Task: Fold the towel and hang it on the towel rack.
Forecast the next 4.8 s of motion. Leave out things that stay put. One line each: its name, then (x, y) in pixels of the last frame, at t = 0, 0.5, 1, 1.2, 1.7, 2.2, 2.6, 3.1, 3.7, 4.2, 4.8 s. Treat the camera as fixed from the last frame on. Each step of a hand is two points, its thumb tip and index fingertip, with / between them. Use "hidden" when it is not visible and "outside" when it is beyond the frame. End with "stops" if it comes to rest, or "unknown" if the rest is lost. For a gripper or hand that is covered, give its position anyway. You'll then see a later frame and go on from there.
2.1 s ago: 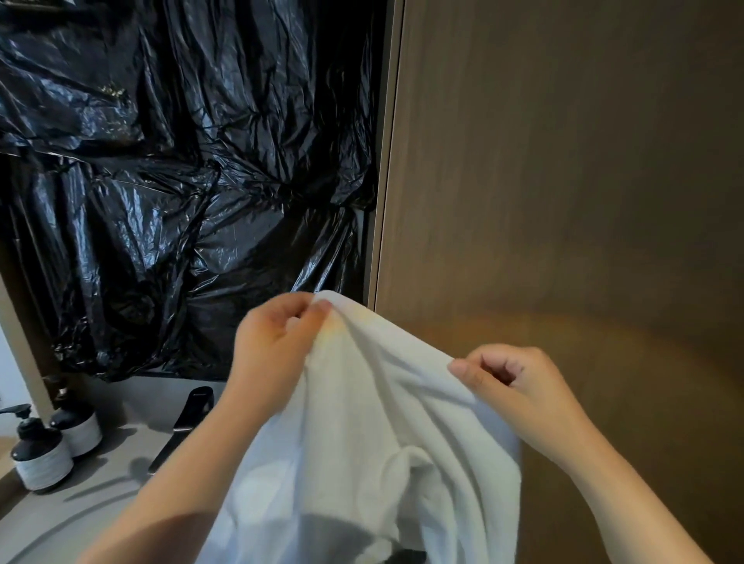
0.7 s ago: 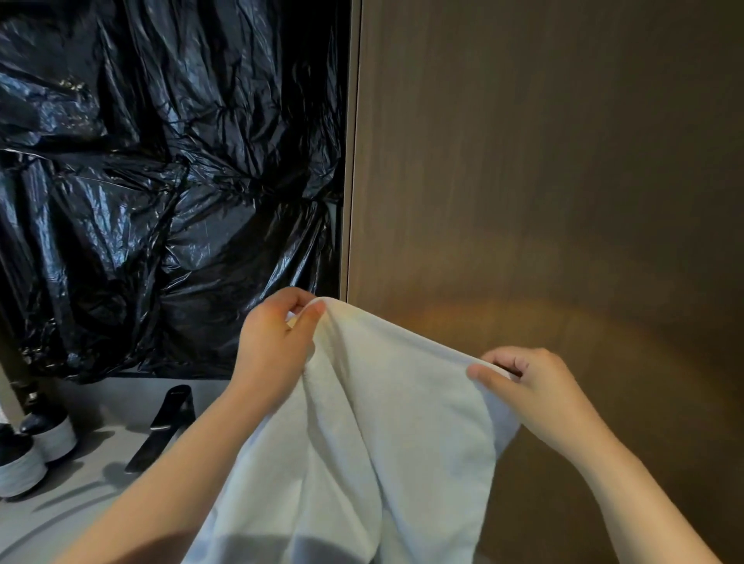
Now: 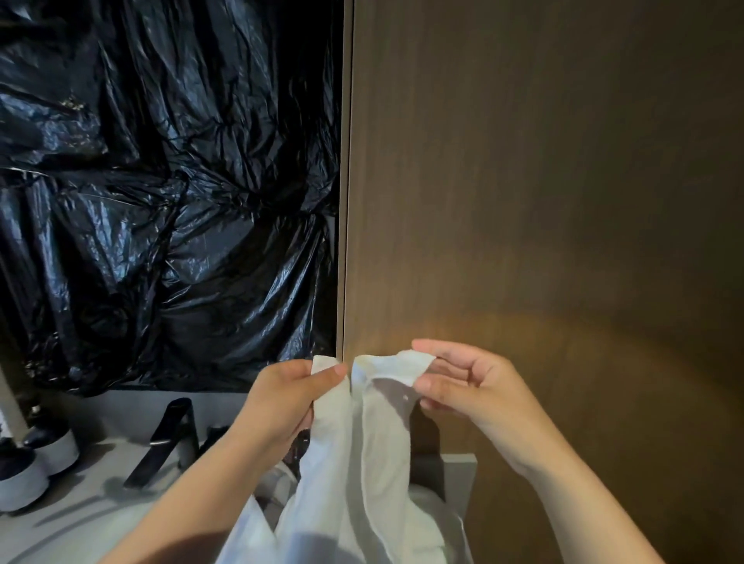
white towel: (355, 477) (365, 464) (360, 491) (359, 496) (364, 496) (335, 454) (323, 386) (301, 402) (317, 419) (307, 435) (325, 467)
left hand: (343, 370)/(346, 382) (347, 327)/(358, 329) (365, 349)/(394, 355) (361, 353)/(395, 368) (374, 370)/(382, 381) (342, 302)/(339, 334) (325, 213)/(322, 241) (286, 223)/(287, 248) (266, 251)/(268, 267) (257, 275)/(262, 286) (270, 300)/(271, 309)
right hand: (413, 382)/(408, 347) (410, 340)/(417, 368) (382, 352)/(386, 368) (382, 353)/(384, 369) (383, 352)/(379, 365) (379, 324)/(370, 342) (360, 253)/(359, 274) (346, 297)/(375, 339) (379, 351)/(406, 379) (392, 391)/(391, 375) (444, 435)/(448, 411)

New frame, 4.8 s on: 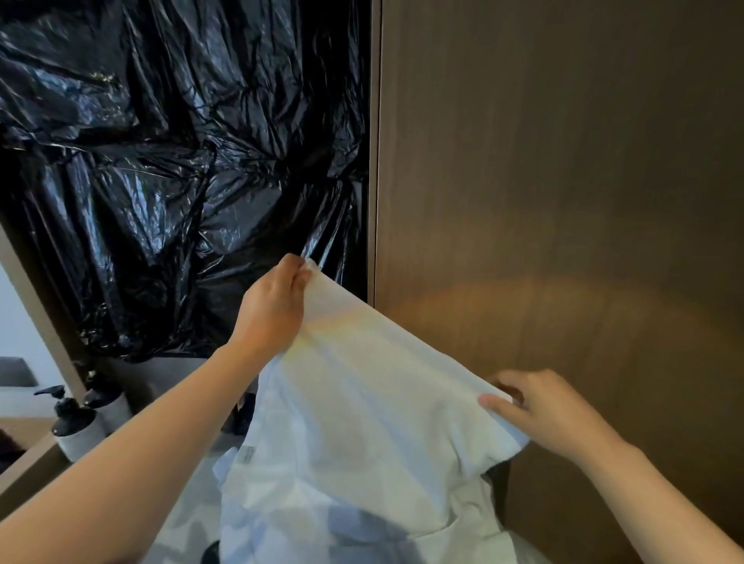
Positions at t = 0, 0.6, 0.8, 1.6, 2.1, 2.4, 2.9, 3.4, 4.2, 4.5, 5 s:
white towel: (360, 424) (361, 409) (369, 393) (377, 342) (384, 403) (397, 415) (405, 426) (432, 387) (395, 433) (400, 447) (413, 454)
left hand: (302, 265)/(303, 275) (281, 268)/(285, 276) (257, 251)/(260, 261) (240, 210)/(254, 234) (380, 267)/(390, 270) (395, 308)/(381, 287) (398, 353)/(386, 369) (366, 340)/(352, 370) (341, 356)/(345, 363) (368, 355)/(377, 359) (373, 381)/(372, 374)
right hand: (477, 397)/(480, 375) (502, 387)/(516, 399) (509, 317)/(530, 330) (517, 249)/(536, 240) (407, 284)/(399, 260) (420, 285)/(404, 285) (429, 275)/(415, 284) (523, 175)/(504, 180) (514, 303)/(514, 325) (463, 330)/(470, 290) (448, 358)/(446, 369)

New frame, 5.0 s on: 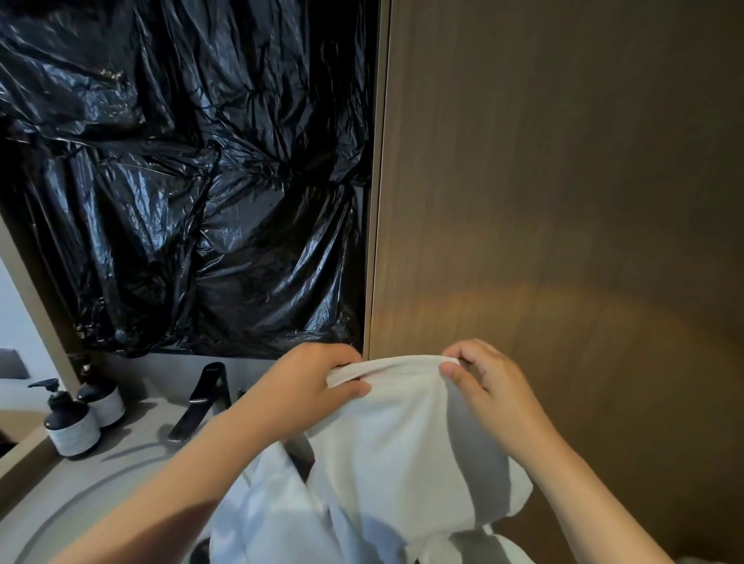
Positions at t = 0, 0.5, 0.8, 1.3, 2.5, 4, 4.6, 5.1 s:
white towel: (407, 454) (411, 442) (414, 438) (434, 451) (471, 451) (422, 460) (418, 485) (407, 475)
left hand: (370, 381)/(370, 375) (356, 368)/(341, 379) (342, 351)/(342, 350) (411, 342)/(394, 320) (423, 411)/(425, 418) (385, 406)/(388, 404) (314, 453)/(314, 473) (306, 484)/(314, 455)
right hand: (443, 361)/(441, 372) (457, 353)/(453, 364) (463, 351)/(459, 362) (433, 344)/(424, 351) (500, 311)/(490, 335) (520, 365)/(510, 376) (519, 372)/(511, 386) (505, 361)/(501, 380)

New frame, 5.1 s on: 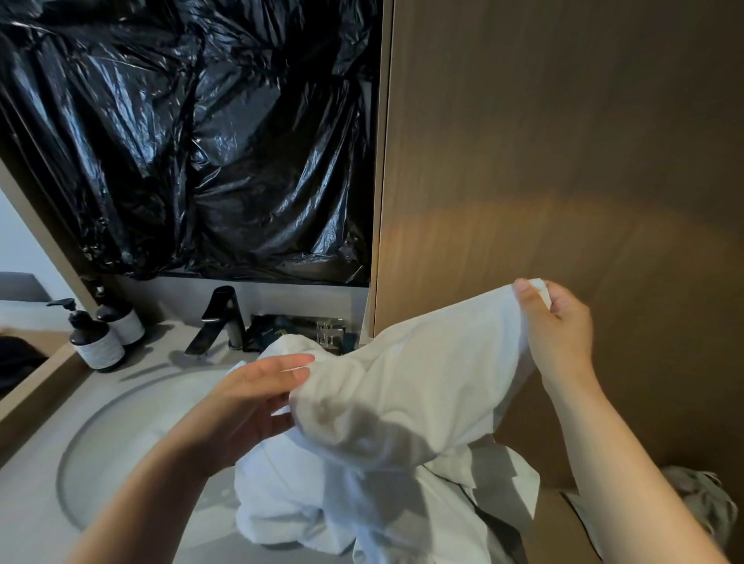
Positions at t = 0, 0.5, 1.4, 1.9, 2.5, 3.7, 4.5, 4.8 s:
white towel: (413, 384) (411, 376) (419, 378) (427, 380) (422, 365) (419, 371) (423, 328) (428, 310)
left hand: (311, 386)/(322, 365) (294, 320)/(299, 306) (320, 333)/(317, 321) (334, 324)/(331, 314) (302, 286)/(316, 283) (340, 312)/(346, 347) (277, 194)/(272, 187) (278, 182)/(297, 178)
right hand: (522, 277)/(516, 297) (549, 288)/(539, 307) (555, 293)/(543, 300) (560, 296)/(553, 302) (569, 286)/(553, 292) (546, 265)/(535, 273) (589, 228)/(571, 235) (601, 196)/(578, 209)

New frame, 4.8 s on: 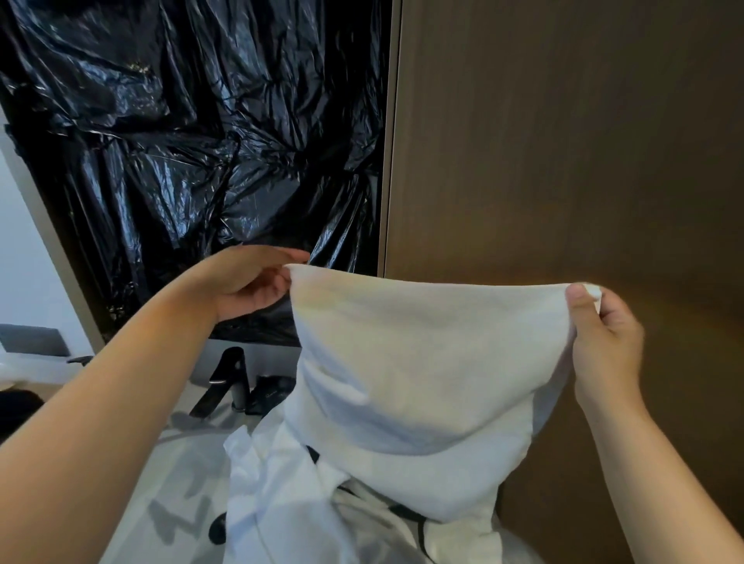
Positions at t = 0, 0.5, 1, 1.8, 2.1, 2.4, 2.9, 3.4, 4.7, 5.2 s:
white towel: (424, 384) (437, 384) (432, 280) (397, 332) (405, 361) (415, 374) (414, 368) (400, 417) (403, 393) (405, 400)
left hand: (292, 262)/(308, 259) (306, 303)/(298, 312) (295, 150)/(290, 152) (293, 171)/(290, 163) (295, 237)/(289, 229) (301, 282)/(302, 285) (306, 250)/(303, 245) (402, 303)/(404, 289) (373, 348)/(373, 320) (389, 271)/(384, 285)
right hand: (580, 282)/(561, 291) (571, 265)/(554, 275) (618, 157)/(604, 175) (564, 226)/(558, 256) (548, 260)/(549, 288) (555, 268)/(548, 286) (555, 280)/(551, 284) (409, 332)/(402, 306) (448, 274)/(446, 281) (485, 283)/(487, 261)

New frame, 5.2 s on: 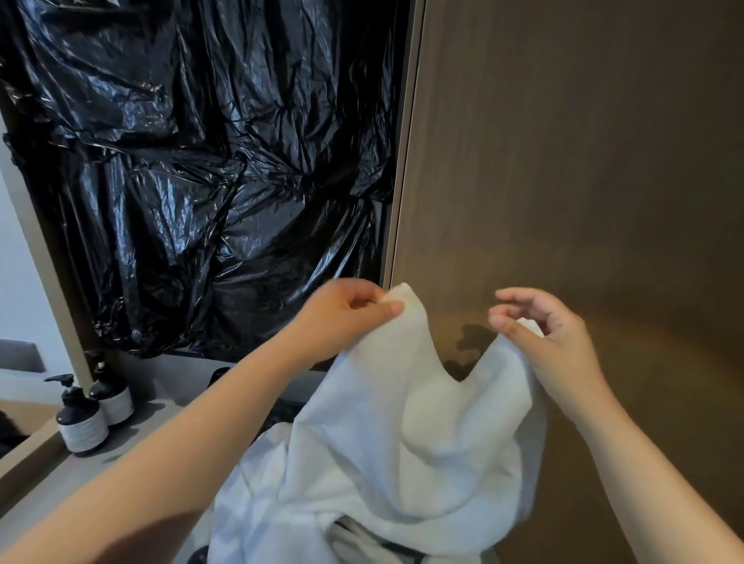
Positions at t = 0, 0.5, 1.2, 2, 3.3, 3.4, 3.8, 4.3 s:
white towel: (413, 436) (417, 390) (417, 341) (414, 357) (395, 405) (392, 408) (391, 419) (398, 430)
left hand: (399, 301)/(392, 315) (301, 225)/(305, 242) (272, 154)/(276, 178) (286, 185)/(282, 217) (377, 277)/(371, 297) (380, 279)/(372, 298) (392, 302)/(402, 311) (405, 309)/(415, 322)
right hand: (493, 316)/(495, 294) (590, 290)/(587, 278) (601, 205)/(587, 205) (593, 253)/(586, 249) (450, 316)/(441, 306) (448, 311)/(443, 310) (441, 311)/(428, 317) (423, 319)/(420, 323)

